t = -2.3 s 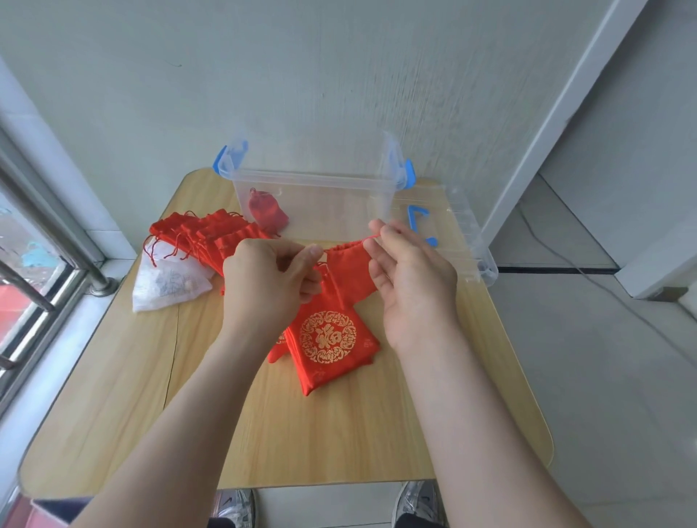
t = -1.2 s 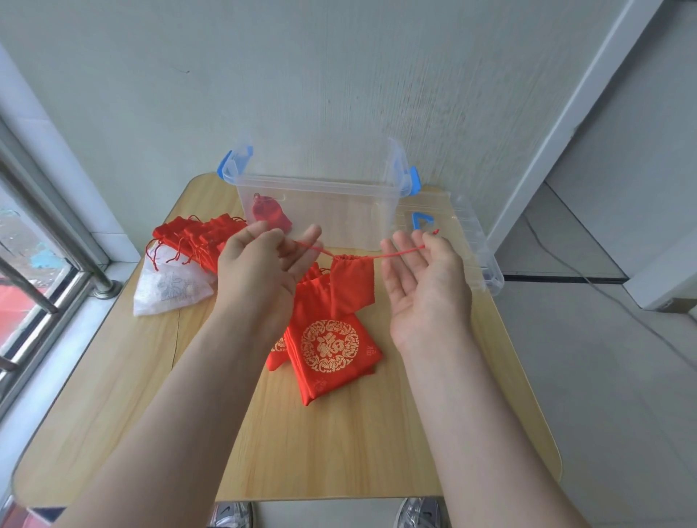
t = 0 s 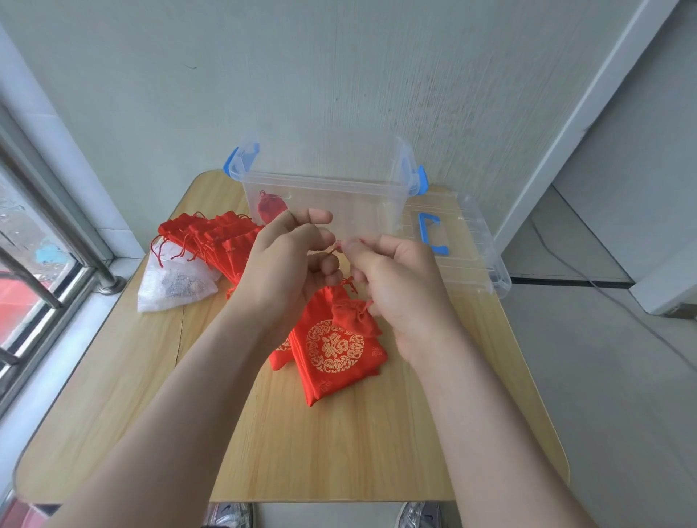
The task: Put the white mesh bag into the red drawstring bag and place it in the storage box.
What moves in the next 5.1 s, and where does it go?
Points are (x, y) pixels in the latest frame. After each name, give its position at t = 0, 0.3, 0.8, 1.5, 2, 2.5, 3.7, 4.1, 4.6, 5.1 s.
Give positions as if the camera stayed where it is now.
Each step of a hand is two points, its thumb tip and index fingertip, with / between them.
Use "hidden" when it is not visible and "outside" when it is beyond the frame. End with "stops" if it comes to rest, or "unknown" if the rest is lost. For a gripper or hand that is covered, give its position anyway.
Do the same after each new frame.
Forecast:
small red drawstring pouch: (353, 312) (357, 309) (356, 317) (359, 330) (347, 323) (337, 305) (361, 298) (358, 298) (358, 287) (362, 296)
left hand: (322, 246)/(330, 223) (352, 252)/(362, 257) (348, 256)/(352, 270) (378, 275)/(380, 297) (352, 263)/(360, 276) (339, 285)/(329, 266) (320, 235)/(327, 238) (345, 286)/(344, 263) (345, 258)/(340, 260) (353, 255)/(350, 272)
right hand: (349, 241)/(341, 253) (380, 222)/(362, 229) (406, 212)/(389, 204) (377, 236)/(359, 225) (345, 275)/(346, 258) (365, 258)/(358, 264) (409, 258)/(388, 255) (401, 275)/(372, 269) (388, 253)/(373, 263) (383, 251)/(383, 274)

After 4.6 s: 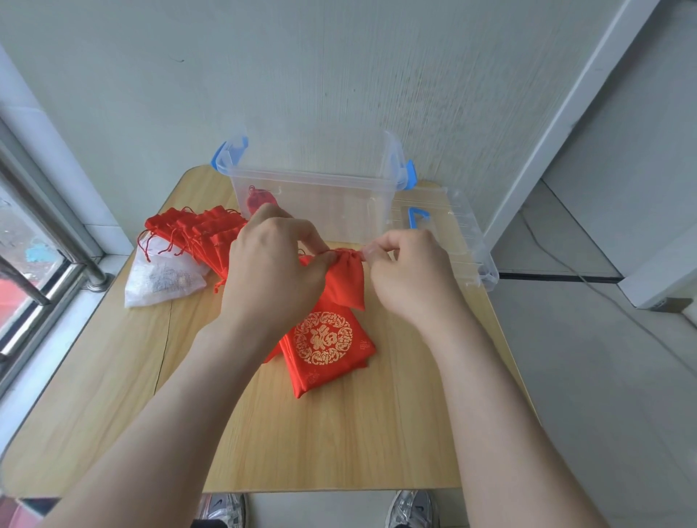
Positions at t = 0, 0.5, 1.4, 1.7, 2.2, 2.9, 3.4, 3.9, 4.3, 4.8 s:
small red drawstring pouch: (344, 280) (348, 288) (327, 269) (327, 282) (324, 297) (325, 299) (326, 302) (330, 312) (327, 295) (323, 304)
left hand: (332, 251)/(326, 253) (339, 248)/(336, 265) (317, 224)/(312, 229) (313, 220)/(309, 233) (315, 235)/(320, 252) (333, 240)/(340, 256) (326, 248)/(333, 271) (338, 271)/(346, 285) (324, 244)/(334, 258) (330, 262)/(336, 282)
right hand: (374, 246)/(359, 256) (369, 243)/(369, 266) (348, 239)/(357, 254) (337, 242)/(355, 258) (331, 241)/(324, 234) (354, 243)/(351, 248) (355, 269)/(366, 291) (362, 247)/(363, 278) (338, 257)/(335, 243) (334, 273)/(329, 263)

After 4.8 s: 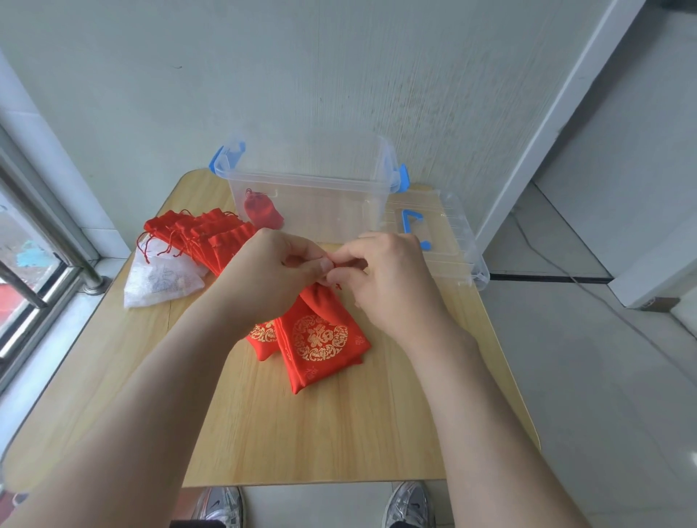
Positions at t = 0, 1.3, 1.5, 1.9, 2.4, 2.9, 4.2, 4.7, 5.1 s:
small red drawstring pouch: (320, 302) (326, 334) (330, 323) (333, 318) (342, 288) (343, 295) (334, 290) (335, 280) (332, 289)
left hand: (326, 261)/(332, 280) (319, 277)/(346, 255) (334, 276)/(349, 260) (337, 273)/(345, 281) (336, 251)/(340, 248) (341, 266)/(341, 265) (329, 254)/(335, 268) (315, 205)/(324, 248) (298, 249)/(324, 254)
right hand: (330, 272)/(325, 263) (359, 282)/(357, 293) (358, 274)/(347, 283) (362, 276)/(358, 287) (354, 266)/(351, 263) (355, 267)/(354, 274) (352, 253)/(345, 257) (355, 247)/(346, 249) (343, 257)/(331, 258)

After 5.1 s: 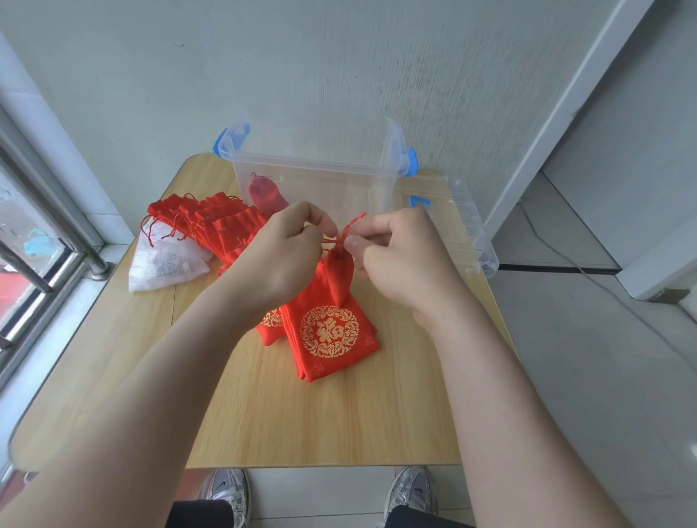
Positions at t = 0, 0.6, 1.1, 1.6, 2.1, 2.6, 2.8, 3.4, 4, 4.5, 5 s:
small red drawstring pouch: (339, 273) (342, 276) (339, 275) (350, 265) (331, 223) (290, 127) (286, 113) (276, 200) stops
white mesh bag with dark filling: (168, 260) (168, 260) (168, 260) (168, 260) (168, 260) (168, 260) (168, 260) (168, 260) (168, 260) (185, 244) (197, 248)
pile of red drawstring bags: (223, 228) (223, 228) (223, 228) (223, 228) (223, 228) (223, 228) (223, 228) (223, 228) (223, 228) (210, 244) (213, 237)
left hand: (305, 232)/(331, 237) (354, 241)/(334, 246) (317, 209)/(317, 240) (296, 215)/(318, 223) (321, 216)/(320, 216) (242, 232)/(258, 226) (236, 236)/(251, 230) (236, 240)/(252, 232) (214, 261)/(214, 250) (178, 259)/(152, 241) (194, 250)/(171, 239)
right hand: (351, 241)/(338, 242) (368, 240)/(351, 238) (365, 246)/(360, 260) (366, 228)/(357, 236) (321, 219)/(346, 185) (300, 124)/(303, 106) (286, 111)/(278, 104) (283, 159)/(269, 161) (294, 309)/(318, 268) (238, 285)/(246, 246) (225, 285)/(243, 233)

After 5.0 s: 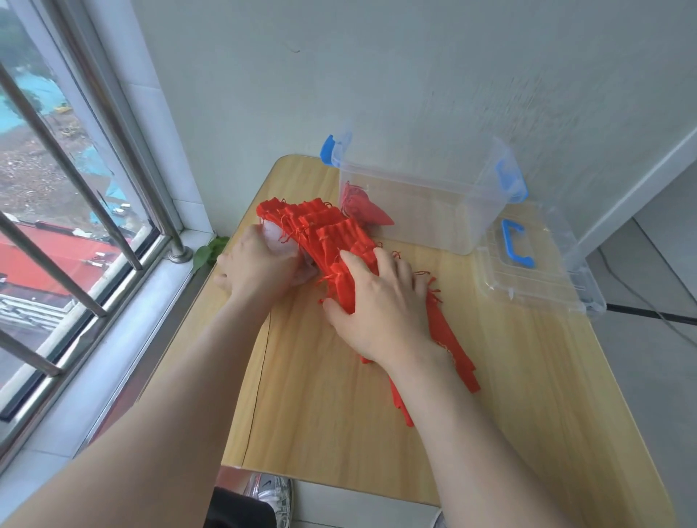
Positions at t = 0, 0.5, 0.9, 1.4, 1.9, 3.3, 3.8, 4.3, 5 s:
white mesh bag with dark filling: (283, 248) (295, 252) (239, 234) (329, 266) (306, 263) (420, 310) (424, 301) (410, 324) (401, 331)
flat white mesh bag: hidden hidden hidden (317, 242) (364, 251) stops
bunch of white mesh bags: hidden hidden (229, 239) (328, 276) (301, 263) (314, 288) stops
pile of red drawstring bags: (340, 250) (349, 254) (347, 259) (367, 297) (372, 305) (326, 230) stops
left hand: (292, 253)/(269, 239) (309, 256)/(283, 241) (257, 237)/(239, 234) (348, 286)/(328, 264) (319, 268)/(281, 245) (456, 276)/(457, 273) (452, 282)/(456, 266) (475, 285)/(451, 299) (431, 269)/(453, 309)
right hand: (326, 294)/(346, 243) (346, 294)/(358, 246) (345, 293)/(358, 246) (349, 311)/(354, 227) (376, 293)/(359, 284) (463, 275)/(459, 264) (514, 244)/(499, 244) (506, 244)/(494, 236) (514, 243)/(500, 231)

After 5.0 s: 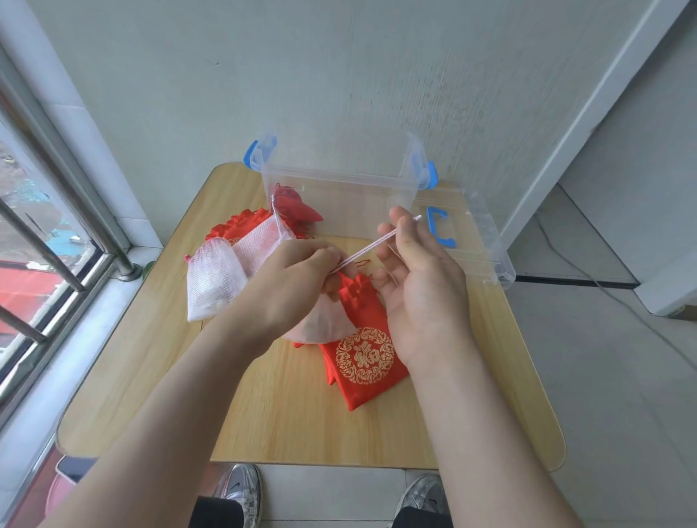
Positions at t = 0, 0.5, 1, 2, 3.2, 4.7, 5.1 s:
white mesh bag with dark filling: (323, 316) (337, 307) (316, 322) (323, 318) (323, 288) (329, 297) (334, 299)
left hand: (332, 253)/(353, 286) (341, 241)/(344, 255) (338, 268)/(340, 277) (335, 274)/(349, 283) (331, 235)/(344, 248) (342, 251)/(337, 278) (339, 252)/(330, 272)
right hand: (398, 223)/(386, 213) (378, 242)/(375, 243) (403, 243)/(405, 254) (342, 252)/(353, 251) (373, 257)/(364, 272) (348, 264)/(351, 267) (349, 265)/(349, 276)

